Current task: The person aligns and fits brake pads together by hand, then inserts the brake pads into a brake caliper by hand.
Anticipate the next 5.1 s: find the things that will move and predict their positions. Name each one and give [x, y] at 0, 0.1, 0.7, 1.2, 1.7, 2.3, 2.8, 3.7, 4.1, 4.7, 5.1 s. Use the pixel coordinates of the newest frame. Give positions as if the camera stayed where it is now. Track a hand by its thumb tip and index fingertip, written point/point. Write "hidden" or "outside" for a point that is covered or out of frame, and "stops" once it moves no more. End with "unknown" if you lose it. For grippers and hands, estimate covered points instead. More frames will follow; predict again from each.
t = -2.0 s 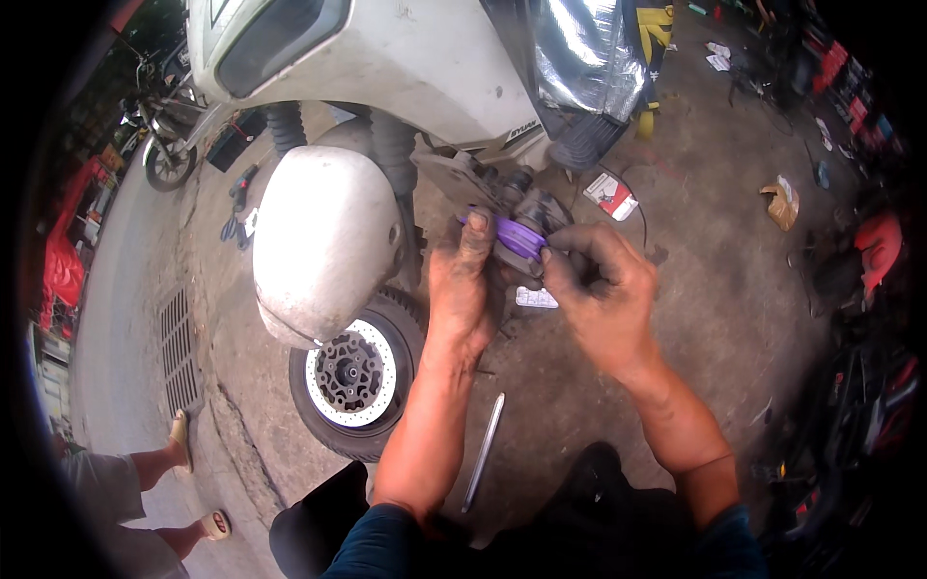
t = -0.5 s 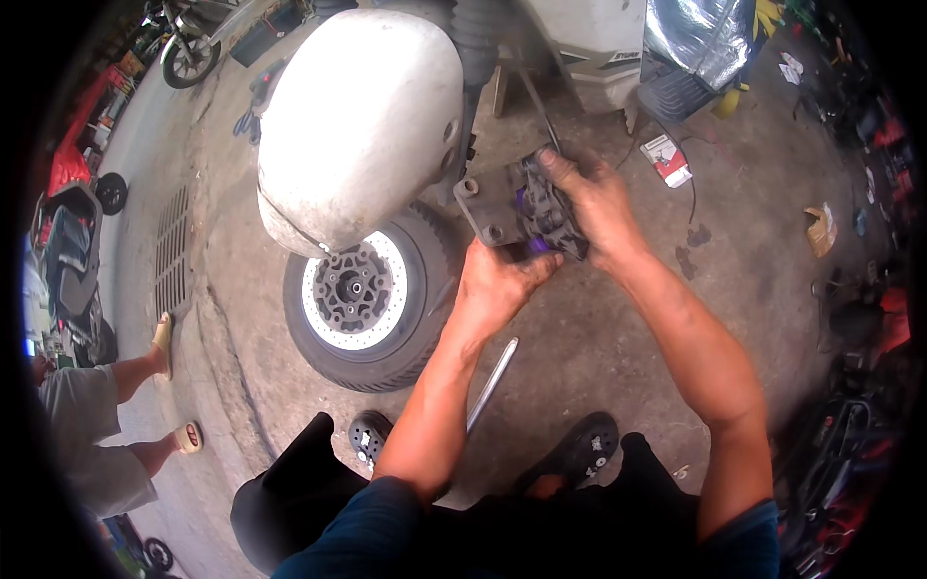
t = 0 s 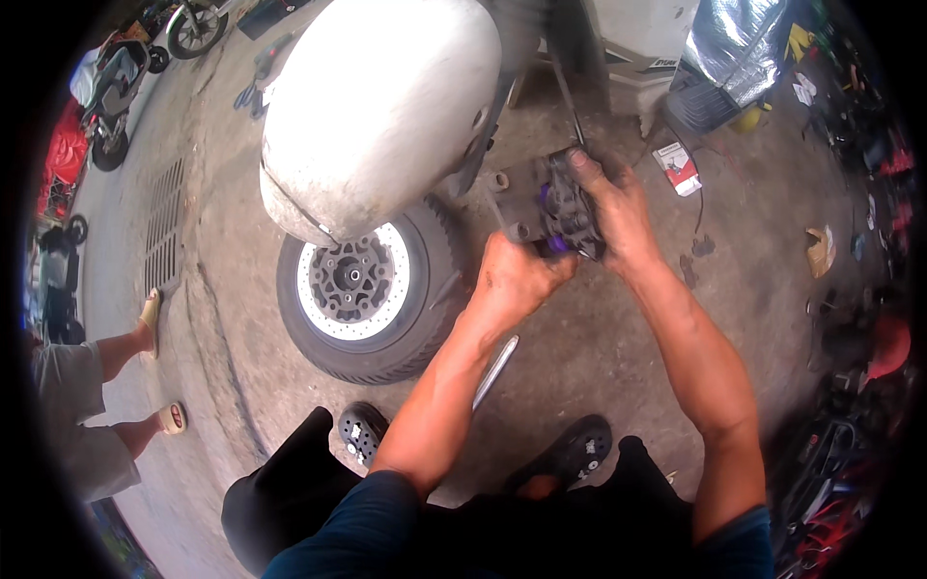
grey metal brake caliper: [558, 206] [557, 208] [554, 185] [523, 125] stops
pair of purple brake pads: [555, 243] [557, 247] [526, 274] [551, 291] [558, 275] [551, 279] [551, 286] [557, 291] stops
left hand: [571, 262]/[565, 229] [571, 262]/[565, 231] [534, 304]/[530, 257] [528, 281]/[552, 293] [556, 287]/[550, 261] [543, 280]/[533, 266] [550, 288]/[540, 259] [559, 297]/[551, 267] [558, 291]/[553, 265] [534, 269]/[554, 272] [537, 269]/[553, 270]
right hand: [574, 153]/[565, 149] [575, 153]/[565, 149] [564, 172]/[572, 148] [565, 305]/[557, 268] [563, 288]/[569, 267] [562, 286]/[562, 266] [570, 282]/[566, 261] [581, 269]/[576, 268] stops

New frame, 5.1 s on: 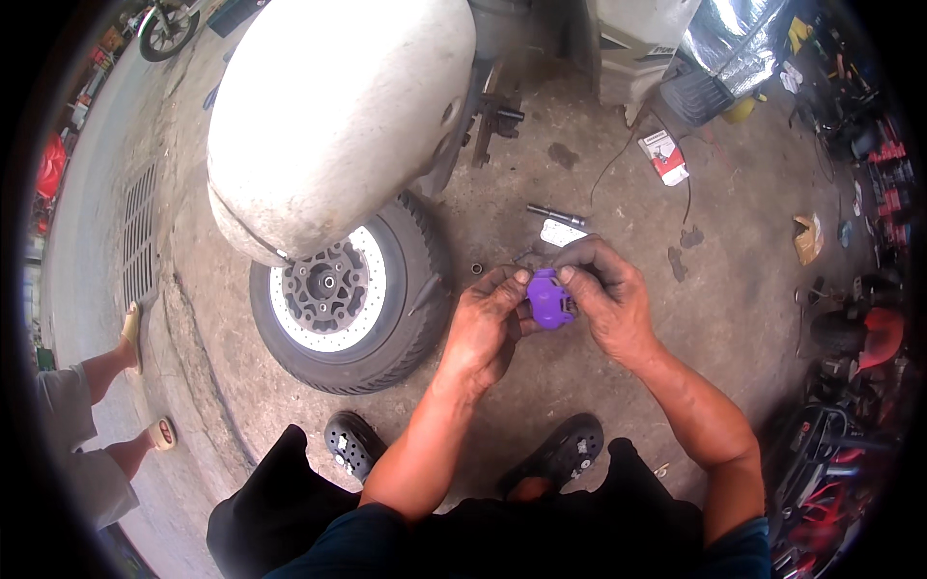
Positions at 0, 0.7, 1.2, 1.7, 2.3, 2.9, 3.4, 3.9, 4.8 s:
pair of purple brake pads: [547, 298] [549, 292] [546, 300] [548, 294] [532, 270] [532, 300] [561, 271] [559, 265] [553, 273]
left hand: [520, 272]/[538, 272] [520, 267]/[531, 277] [522, 271]/[535, 277] [545, 288]/[542, 277] [522, 260]/[537, 256] [526, 269]/[540, 267] [558, 287]/[543, 255] stops
right hand: [564, 273]/[561, 265] [569, 264]/[563, 264] [558, 264]/[553, 263] [564, 243]/[560, 241] [563, 274]/[550, 252] [565, 304]/[544, 276] [573, 284]/[572, 255] [571, 277]/[575, 245] [568, 284]/[565, 251]

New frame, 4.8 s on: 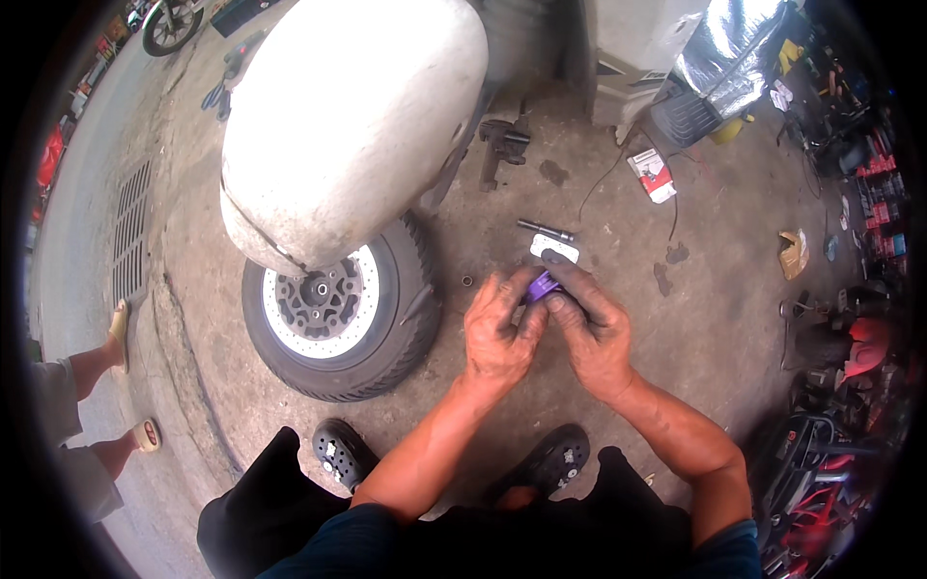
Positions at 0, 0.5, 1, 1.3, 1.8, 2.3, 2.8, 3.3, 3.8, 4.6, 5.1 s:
pair of purple brake pads: [543, 287] [543, 288] [547, 288] [543, 292] [537, 290] [513, 284] [498, 291] [513, 298] [525, 293] [506, 288] [479, 317]
left hand: [544, 304]/[535, 269] [539, 303]/[533, 273] [551, 311]/[538, 284] [552, 312]/[539, 290] [530, 308]/[523, 284] [517, 287]/[514, 276] [498, 292]/[501, 272] [506, 295]/[518, 277] [517, 292]/[528, 274] [495, 288]/[501, 275] [479, 319]/[475, 302]
right hand: [558, 297]/[556, 265] [561, 290]/[557, 258] [561, 296]/[559, 273] [556, 300]/[554, 276] [535, 312]/[547, 277] [527, 299]/[532, 287] [520, 300]/[521, 292] [537, 282]/[527, 282] [554, 277]/[536, 270] [559, 225]/[555, 194] [544, 112]/[522, 113]

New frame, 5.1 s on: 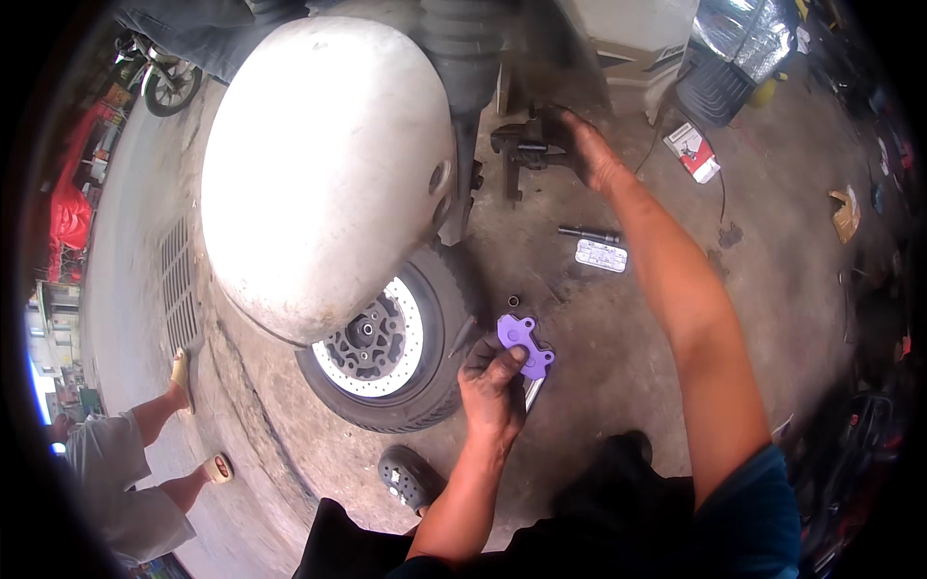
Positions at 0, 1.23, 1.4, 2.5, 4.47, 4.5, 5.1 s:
grey metal brake caliper: [529, 146] [847, 303] [850, 256] [715, 212] [774, 259] [775, 262] [800, 289]
pair of purple brake pads: [524, 346] [565, 328] [676, 292] [664, 292] [663, 278] [663, 279] [663, 290]
left hand: [524, 350]/[520, 331] [560, 375]/[527, 271] [646, 352]/[624, 238] [616, 298]/[648, 271] [598, 293]/[651, 261] [598, 293]/[652, 262] [593, 312]/[655, 273]
right hand: [564, 105]/[542, 110] [807, 261]/[723, 161] [817, 203]/[727, 131] [702, 201]/[645, 155] [726, 243]/[668, 163] [725, 246]/[670, 164] [640, 358]/[679, 167]

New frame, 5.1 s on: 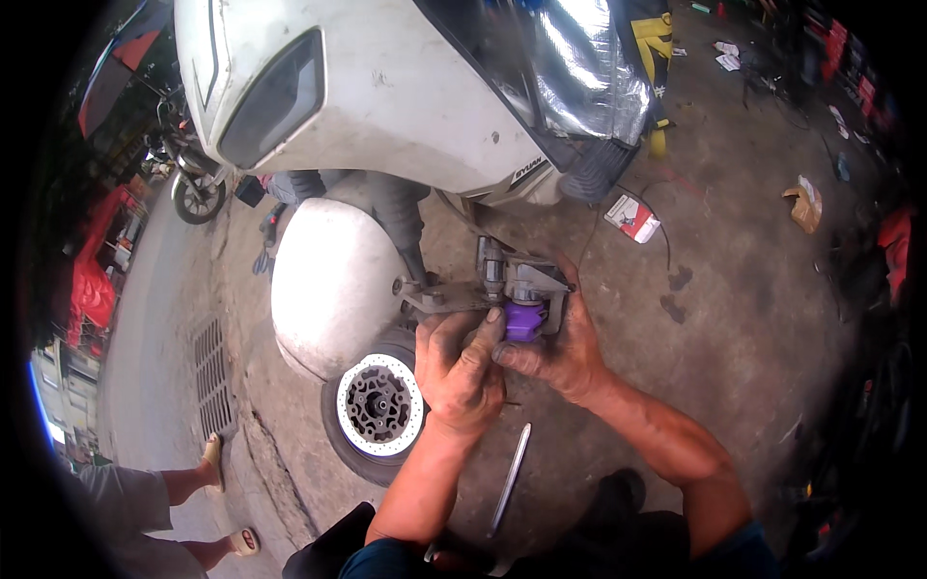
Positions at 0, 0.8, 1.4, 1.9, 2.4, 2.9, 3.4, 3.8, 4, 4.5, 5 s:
grey metal brake caliper: [519, 281] [529, 284] [544, 280] [546, 284] [556, 275] [546, 243] [520, 208] [516, 230] [525, 227] [541, 265] [524, 290]
pair of purple brake pads: [524, 320] [538, 318] [562, 312] [555, 321] [553, 305] [564, 273] [552, 236] [544, 254] [553, 257] [555, 297] [538, 323]
left hand: [492, 344]/[501, 307] [503, 341]/[512, 318] [549, 347]/[532, 310] [544, 335]/[487, 291] [546, 305]/[521, 271] [533, 276]/[529, 248] [508, 222]/[526, 238] [510, 250]/[523, 252] [522, 261]/[533, 249] [513, 290]/[530, 262] [484, 310]/[500, 271]
right hand: [502, 355]/[535, 245] [522, 339]/[547, 250] [555, 318]/[553, 264] [581, 306]/[571, 250] [579, 308]/[581, 249] [600, 250]/[561, 238] [580, 193]/[543, 196] [569, 218]/[542, 219] [572, 232]/[547, 232] [587, 272]/[562, 249] [581, 322]/[568, 246]

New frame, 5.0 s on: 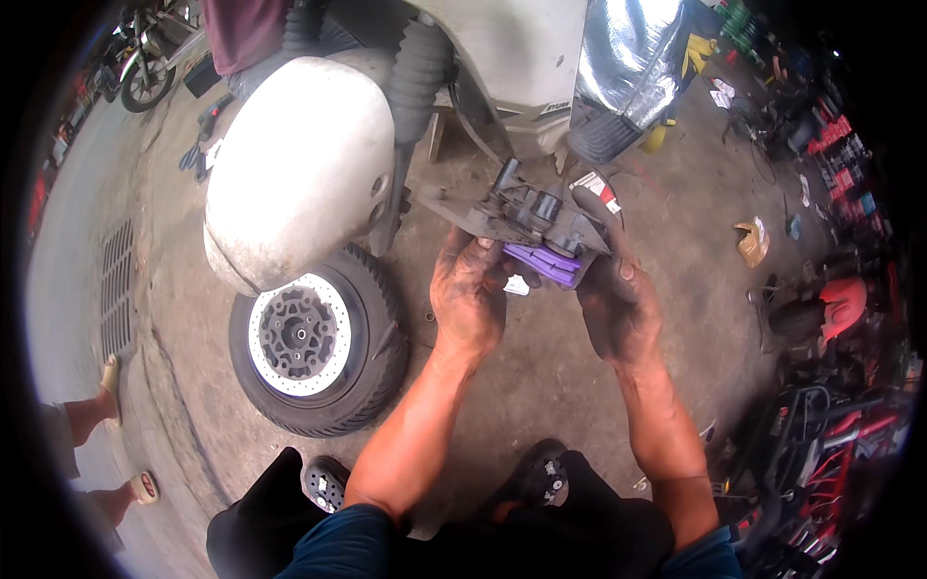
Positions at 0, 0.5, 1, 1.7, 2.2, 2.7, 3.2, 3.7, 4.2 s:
grey metal brake caliper: [536, 223] [558, 206] [542, 207] [512, 212] [504, 220] [535, 214] [539, 218] [536, 219] [538, 230]
pair of purple brake pads: [543, 262] [567, 238] [535, 241] [500, 246] [494, 256] [530, 249] [535, 254] [531, 254] [539, 269]
left hand: [490, 232]/[503, 198] [539, 217]/[535, 201] [492, 205]/[502, 187] [448, 223]/[476, 176] [442, 222]/[475, 193] [484, 225]/[504, 191] [490, 230]/[509, 197] [491, 229]/[505, 201] [502, 243]/[504, 207]
right hand: [609, 269]/[585, 193] [603, 237]/[583, 197] [608, 276]/[578, 193] [544, 279]/[572, 197] [535, 281]/[549, 228] [569, 278]/[586, 258] [565, 281]/[579, 269] [567, 270]/[582, 259] [594, 279]/[573, 215]

